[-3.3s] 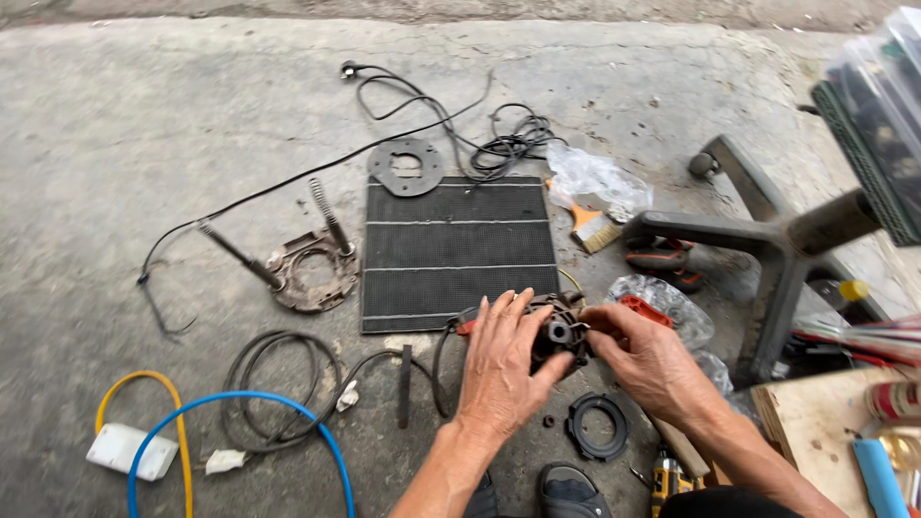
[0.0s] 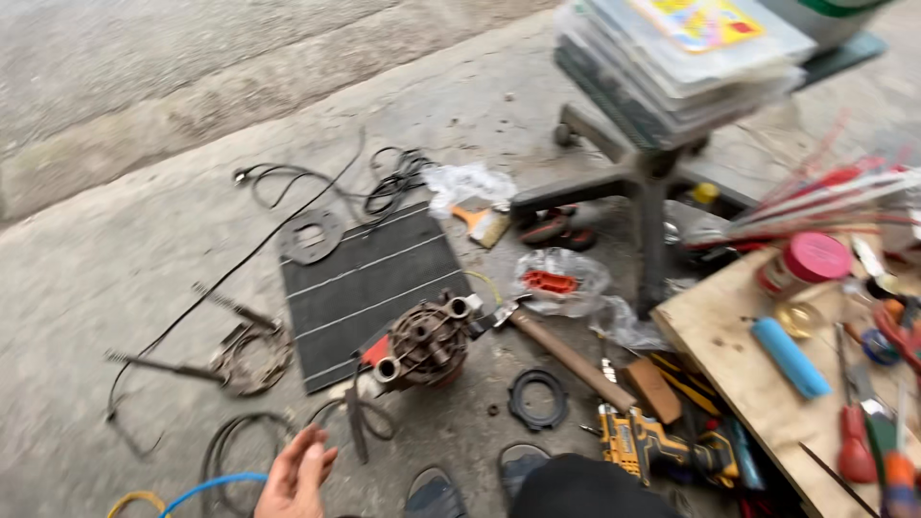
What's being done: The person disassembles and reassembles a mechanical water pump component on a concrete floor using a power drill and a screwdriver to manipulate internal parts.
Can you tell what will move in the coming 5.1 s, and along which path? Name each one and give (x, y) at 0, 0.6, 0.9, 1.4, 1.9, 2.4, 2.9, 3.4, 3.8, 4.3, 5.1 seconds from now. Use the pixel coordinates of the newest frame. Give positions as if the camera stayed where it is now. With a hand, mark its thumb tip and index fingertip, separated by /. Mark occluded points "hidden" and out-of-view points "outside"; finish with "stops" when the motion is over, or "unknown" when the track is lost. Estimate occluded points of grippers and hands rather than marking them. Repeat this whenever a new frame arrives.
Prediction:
orange and blue screwdriver: hidden (394, 431) (287, 382) (298, 298) (335, 279) (368, 271) (368, 273) (369, 276) (371, 260) (372, 282) (378, 264)
left hand: (313, 447)/(312, 429) (396, 445)/(400, 410) (290, 409)/(288, 368) (270, 285)/(272, 281) (307, 256)/(320, 255) (347, 242)/(339, 236) (342, 241)/(341, 239) (341, 247)/(347, 243) (347, 228)/(355, 215) (350, 254)/(344, 256) (352, 235)/(358, 220)
right hand: (920, 449)/(883, 410) (426, 490)/(411, 470) (458, 333)/(451, 332) (415, 348)/(429, 333) (428, 355)/(433, 332) (424, 353)/(438, 328) (426, 351)/(419, 328) (421, 352)/(426, 333) (425, 352)/(428, 332) (429, 354)/(424, 328) (442, 353)/(430, 326)

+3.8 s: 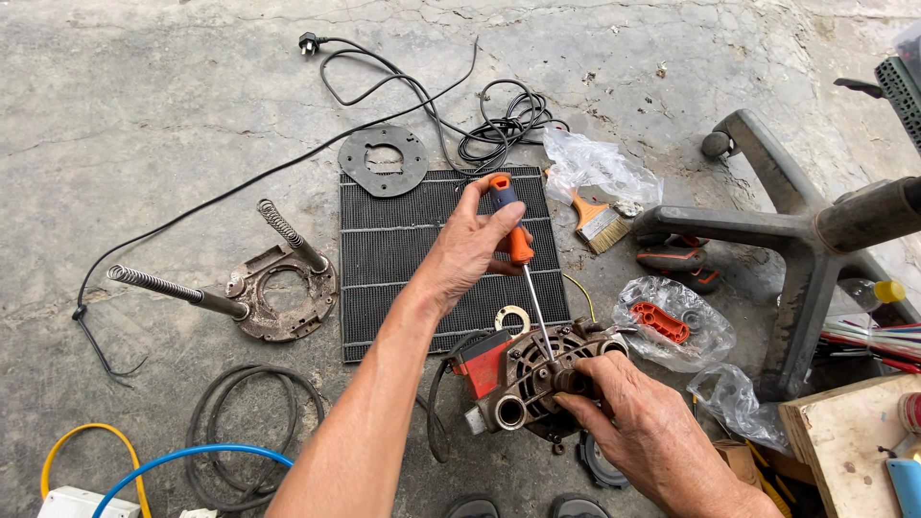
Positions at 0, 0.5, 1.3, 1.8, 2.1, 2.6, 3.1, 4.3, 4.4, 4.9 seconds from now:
red and grey metal motor housing: (541, 378) (539, 381) (539, 378) (540, 377) (542, 380) (543, 379) (564, 383) (600, 402) stops
orange and blue screwdriver: (521, 256) (496, 277) (518, 259) (503, 263) (511, 262) (446, 246) (471, 375) (515, 423) (508, 424) (507, 429)
small dark metal shaft nut: (573, 381) (573, 385) (573, 383) (575, 381) (580, 381) (581, 387) (621, 375) (668, 386) (664, 386) (658, 390)
left hand: (515, 207)/(508, 183) (487, 233)/(463, 226) (509, 215)/(502, 187) (495, 217)/(475, 197) (505, 219)/(486, 193) (410, 205)/(406, 193) (459, 323)/(479, 321) (477, 403)/(454, 386) (471, 414)/(452, 404) (466, 429)/(447, 411)
right hand: (564, 407)/(572, 381) (569, 411)/(569, 375) (583, 413)/(575, 371) (574, 408)/(577, 374) (570, 408)/(593, 380) (569, 406)/(582, 393) (623, 402)/(618, 363) (663, 389)/(665, 366) stops

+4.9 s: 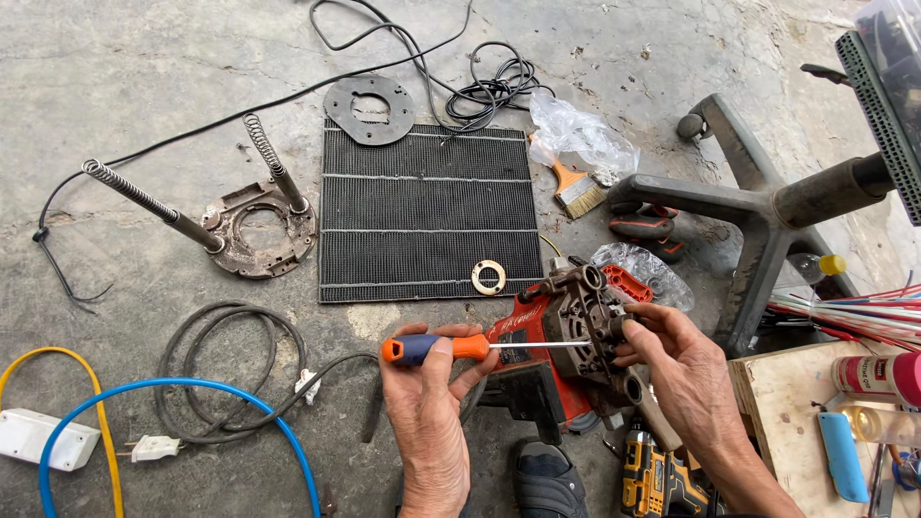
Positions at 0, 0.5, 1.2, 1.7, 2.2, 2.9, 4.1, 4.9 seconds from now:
red and grey metal motor housing: (564, 348) (565, 348) (563, 350) (541, 367) (537, 368) (532, 377) (533, 374) (530, 368)
orange and blue screwdriver: (479, 347) (492, 343) (502, 367) (451, 405) (450, 398) (447, 387) (444, 382) (356, 379)
small dark metal shaft nut: (620, 328) (619, 329) (614, 333) (580, 347) (583, 343) (580, 352) (574, 352) (575, 345)
left hand: (440, 343)/(423, 329) (458, 344)/(443, 335) (482, 381)/(470, 365) (454, 427)/(456, 388) (457, 420)/(458, 390) (453, 411)/(453, 374) (451, 400)/(450, 381) (369, 384)/(359, 380)
right hand: (630, 327)/(624, 310) (633, 328)/(623, 311) (625, 332)/(617, 317) (569, 361)/(568, 337) (565, 358)/(580, 351) (577, 371)/(574, 338) (568, 375)/(582, 354) (569, 368)/(579, 353)

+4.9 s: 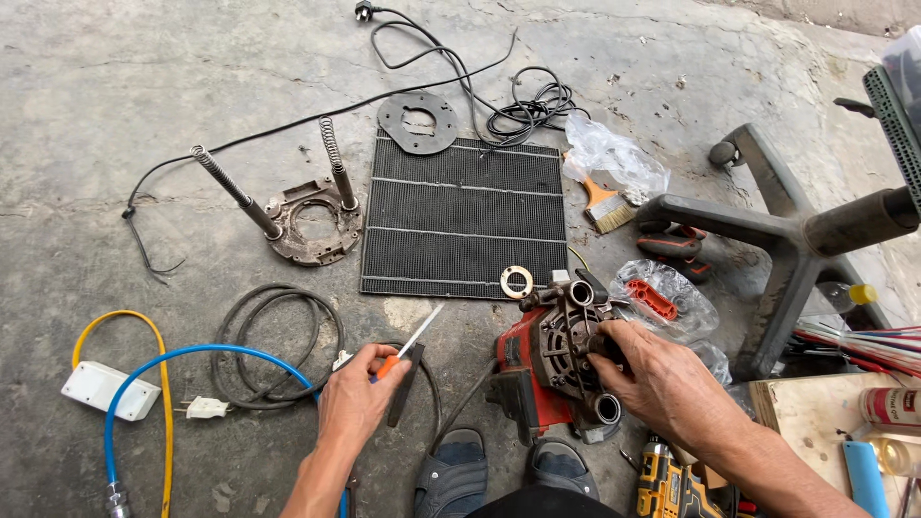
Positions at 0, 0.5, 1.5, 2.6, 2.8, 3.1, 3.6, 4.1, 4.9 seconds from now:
red and grey metal motor housing: (557, 360) (563, 355) (575, 346) (565, 353) (571, 345) (599, 323) (612, 330) (605, 334) (590, 343)
orange and blue screwdriver: (394, 360) (436, 355) (518, 353) (500, 352) (510, 347) (516, 327) (551, 341) (548, 347) (529, 377)
small dark metal shaft nut: (602, 342) (608, 344) (605, 340) (602, 338) (601, 338) (666, 304) (679, 305) (677, 310) (654, 325)
left hand: (407, 365)/(397, 361) (462, 352)/(445, 345) (556, 347)/(530, 373) (550, 353)/(524, 340) (550, 341)/(530, 342) (555, 326)/(522, 308) (598, 359)/(558, 316) (593, 366)/(554, 323) (576, 407)/(534, 353)
right hand: (594, 363)/(605, 350) (615, 373)/(640, 329) (638, 328)/(638, 306) (593, 285)/(578, 259) (575, 349)/(586, 315) (646, 305)/(646, 296) (690, 297)/(664, 297) (690, 301)/(657, 291) (670, 313)/(642, 301)

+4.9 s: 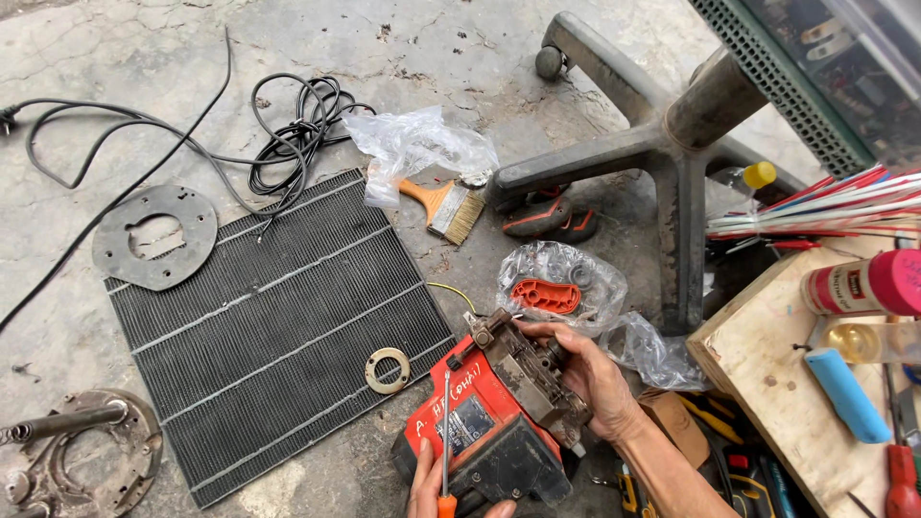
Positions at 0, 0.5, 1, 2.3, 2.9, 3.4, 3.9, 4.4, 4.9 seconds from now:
red and grey metal motor housing: (494, 410) (491, 411) (493, 411) (529, 397) (460, 408) (549, 434) (534, 444) (540, 446) (531, 448)
left hand: (513, 496)/(443, 446) (508, 494)/(436, 449) (508, 495)/(437, 449) (495, 417)/(503, 414) (586, 375)/(585, 381) (553, 353)/(550, 362) (548, 346)/(549, 348) (554, 349)/(556, 359) (576, 331)/(561, 314)
right hand: (559, 336)/(525, 328) (559, 335)/(541, 331) (552, 331)/(560, 356) (558, 330)/(557, 358) (559, 351)/(557, 356) (564, 345)/(545, 346) (528, 334)/(541, 341) (552, 341)/(540, 333) (546, 346)/(535, 347)

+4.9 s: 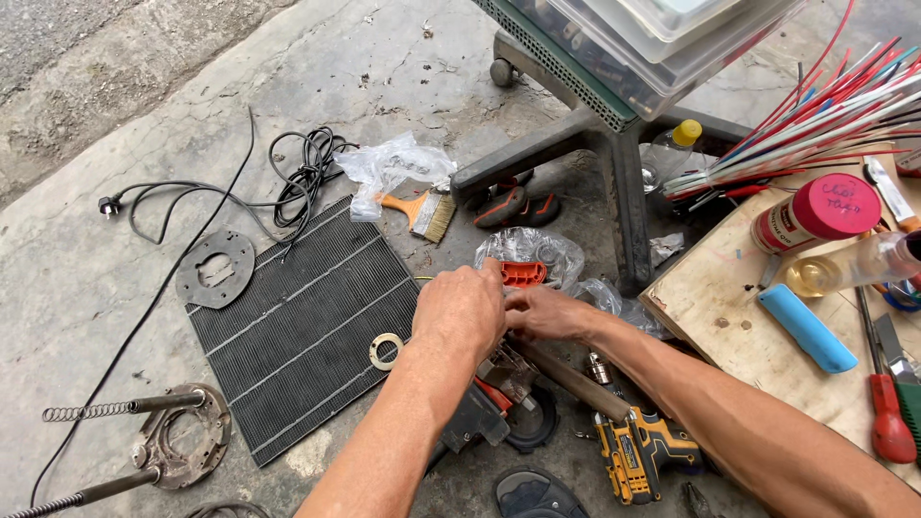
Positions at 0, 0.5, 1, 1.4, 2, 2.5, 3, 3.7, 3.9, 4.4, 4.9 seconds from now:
red and grey metal motor housing: (485, 396) (488, 394) (490, 392) (487, 393) (461, 413) (450, 399) (414, 395) (302, 511) outside outside (272, 497)
orange and blue screwdriver: hidden hidden hidden hidden (462, 313) (475, 314) (401, 396) outside outside outside (224, 506)
small dark metal shaft nut: hidden hidden hidden (556, 323) (711, 295) stops
left hand: (488, 290)/(486, 280) (496, 282)/(489, 282) (498, 283)/(491, 282) (496, 288)/(489, 283) (503, 310)/(471, 272) (461, 465)/(392, 376) (425, 487)/(391, 407) outside/(323, 512) outside outside (305, 425)/(306, 379)
right hand: (502, 314)/(498, 317) (491, 302)/(484, 288) (488, 298)/(491, 295) (557, 313)/(550, 303) (675, 312)/(699, 278) (502, 355)/(491, 359) (461, 384)/(488, 361) (381, 485)/(417, 391) (381, 494)/(414, 396) (382, 502)/(408, 390) (412, 502)/(405, 381)

